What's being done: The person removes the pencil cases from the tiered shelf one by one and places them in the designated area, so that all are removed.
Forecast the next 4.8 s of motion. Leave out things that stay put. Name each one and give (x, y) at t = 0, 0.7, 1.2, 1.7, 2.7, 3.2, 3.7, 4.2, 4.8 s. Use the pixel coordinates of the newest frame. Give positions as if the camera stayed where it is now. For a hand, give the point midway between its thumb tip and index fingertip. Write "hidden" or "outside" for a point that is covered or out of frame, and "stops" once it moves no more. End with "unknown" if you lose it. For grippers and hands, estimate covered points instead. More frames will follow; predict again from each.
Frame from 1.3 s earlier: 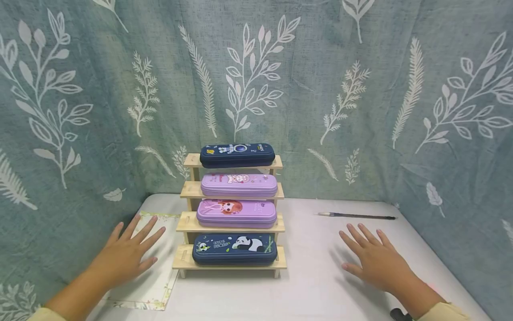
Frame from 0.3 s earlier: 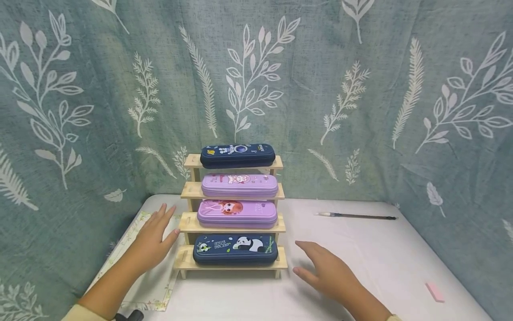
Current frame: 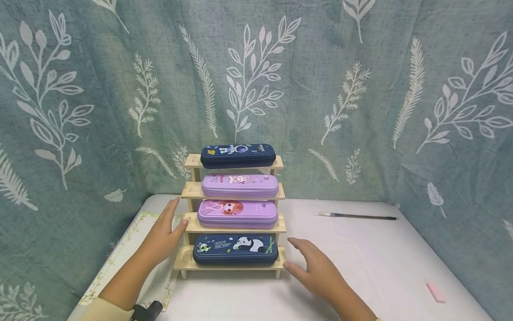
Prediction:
navy panda pencil case: (236, 248) (236, 248) (235, 249) (236, 249) (240, 250) (248, 253) (259, 255) (273, 252) (286, 256)
right hand: (290, 247) (272, 242) (270, 246) (270, 250) (275, 248) (282, 248) (293, 251) (307, 250) (319, 251)

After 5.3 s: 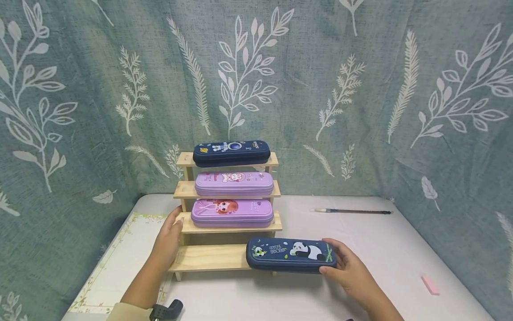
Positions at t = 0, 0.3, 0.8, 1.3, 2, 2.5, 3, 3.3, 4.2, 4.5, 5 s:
navy panda pencil case: (291, 254) (301, 254) (312, 255) (323, 248) (323, 239) (319, 230) (317, 226) (316, 224) stops
right hand: (324, 248) (333, 249) (342, 249) (352, 245) (349, 236) (344, 228) (341, 221) (340, 219) (343, 219) (343, 220) (345, 223)

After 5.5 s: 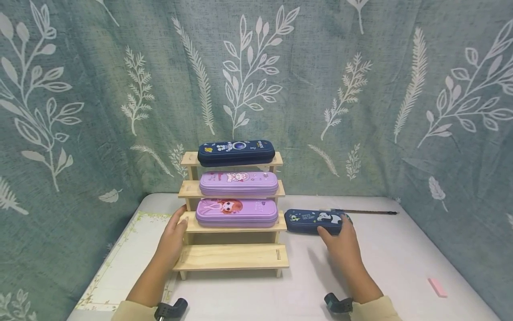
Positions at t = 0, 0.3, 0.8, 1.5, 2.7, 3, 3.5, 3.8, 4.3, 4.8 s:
purple pencil case with red-haired girl: (236, 211) (236, 211) (236, 211) (236, 211) (237, 213) (238, 213) (240, 217) (244, 219) (253, 222) (262, 225)
right hand: (334, 219) (312, 216) (287, 213) (271, 207) (268, 214) (268, 213) (272, 216) (275, 217) (284, 221) (292, 223)

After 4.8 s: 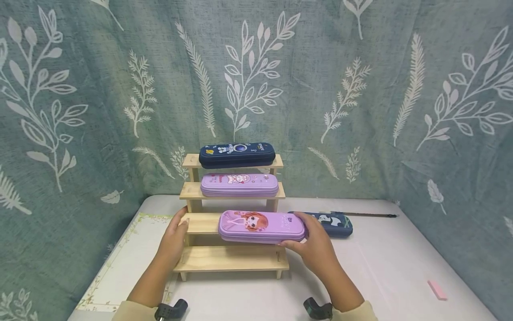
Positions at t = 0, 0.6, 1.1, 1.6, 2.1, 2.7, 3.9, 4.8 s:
purple pencil case with red-haired girl: (262, 226) (282, 229) (300, 229) (315, 228) (326, 228) (324, 243) stops
right hand: (292, 225) (312, 227) (328, 227) (340, 228) (351, 231) (348, 240) stops

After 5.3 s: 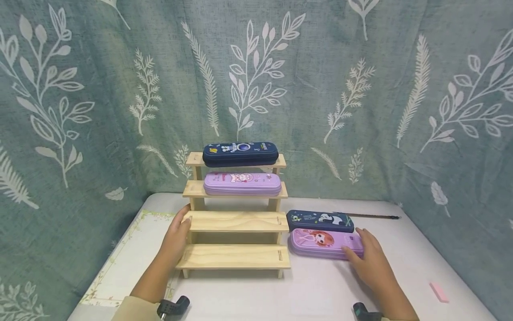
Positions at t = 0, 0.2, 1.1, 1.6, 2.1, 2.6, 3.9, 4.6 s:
lilac bunny pencil case: (242, 184) (242, 184) (242, 184) (242, 184) (242, 184) (242, 183) (244, 188) (249, 193)
right hand: (351, 233) (341, 230) (296, 215) (280, 198) (269, 186) (263, 182) (261, 185) (268, 191)

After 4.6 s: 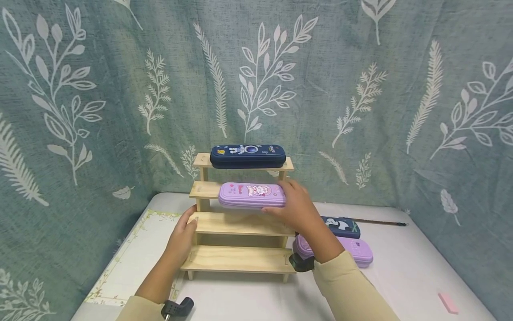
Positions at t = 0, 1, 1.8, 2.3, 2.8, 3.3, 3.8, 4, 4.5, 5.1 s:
lilac bunny pencil case: (256, 195) (264, 216) (285, 233) (302, 240) (318, 247) (334, 259) (335, 265) (338, 268) (339, 273) (340, 273)
right hand: (275, 194) (284, 214) (304, 231) (320, 239) (336, 245) (351, 257) (352, 263) (354, 266) stops

